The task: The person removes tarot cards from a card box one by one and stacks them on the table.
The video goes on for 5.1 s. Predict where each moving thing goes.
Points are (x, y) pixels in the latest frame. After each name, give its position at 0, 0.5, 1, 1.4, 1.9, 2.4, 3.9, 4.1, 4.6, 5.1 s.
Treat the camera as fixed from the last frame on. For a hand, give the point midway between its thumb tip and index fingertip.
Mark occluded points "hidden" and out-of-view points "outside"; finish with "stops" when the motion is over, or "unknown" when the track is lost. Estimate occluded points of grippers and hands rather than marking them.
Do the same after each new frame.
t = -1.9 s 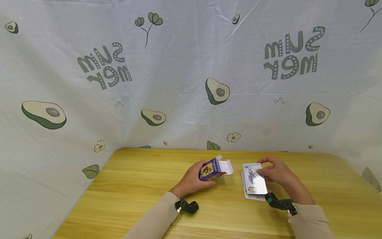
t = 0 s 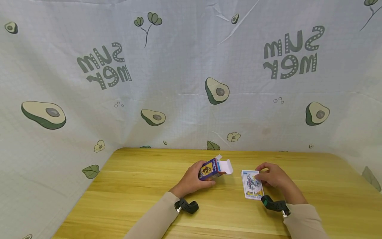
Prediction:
right hand: (265, 175) (264, 176) (264, 177) (264, 177) (264, 177) (264, 175) (245, 161) (242, 160) (239, 159) (234, 161)

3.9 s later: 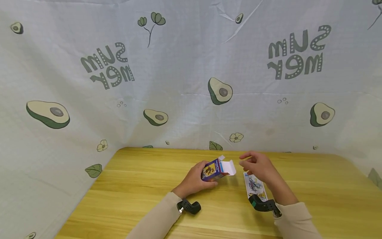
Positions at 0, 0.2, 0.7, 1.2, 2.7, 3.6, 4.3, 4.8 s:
right hand: (248, 162) (245, 161) (242, 161) (237, 162) (232, 170) stops

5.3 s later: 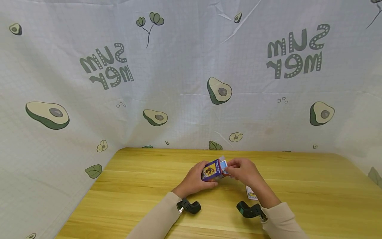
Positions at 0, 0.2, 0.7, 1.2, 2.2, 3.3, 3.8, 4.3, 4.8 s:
tarot card with blue sky: (224, 166) (224, 166) (225, 167) (226, 167) (228, 166) (232, 164) (234, 163) (237, 162) (239, 161)
right hand: (234, 169) (235, 169) (237, 168) (239, 167) (245, 165) (252, 162) (255, 161) (259, 160) (261, 160)

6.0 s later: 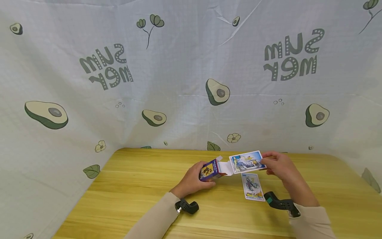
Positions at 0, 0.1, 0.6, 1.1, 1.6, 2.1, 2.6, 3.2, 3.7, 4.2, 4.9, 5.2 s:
tarot card with blue sky: (247, 162) (248, 161) (252, 160) (254, 159) (257, 159) (262, 160) (262, 162) (261, 168) (261, 172) (259, 177) (256, 181) (255, 183)
right hand: (269, 160) (270, 159) (274, 158) (275, 161) (277, 163) (280, 161) (278, 162) (279, 162) (277, 164) (274, 168) (268, 172) (267, 173)

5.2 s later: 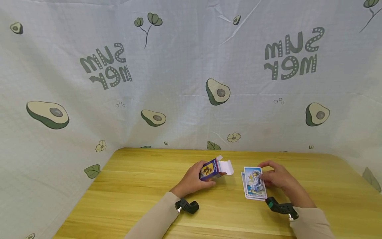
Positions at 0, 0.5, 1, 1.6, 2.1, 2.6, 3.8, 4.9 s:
right hand: (268, 173) (267, 174) (267, 175) (266, 175) (265, 175) (264, 176) (259, 167) (238, 164)

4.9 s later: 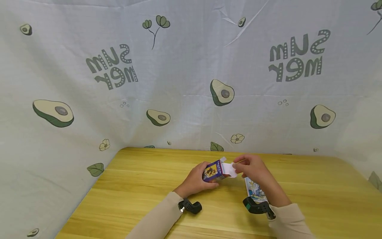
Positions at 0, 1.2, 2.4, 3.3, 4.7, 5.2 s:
white tarot card with yellow coin: hidden (224, 165) (225, 167) (230, 167) (248, 163) (252, 162)
right hand: (241, 165) (233, 171) (236, 170) (247, 168) (271, 163) (273, 163)

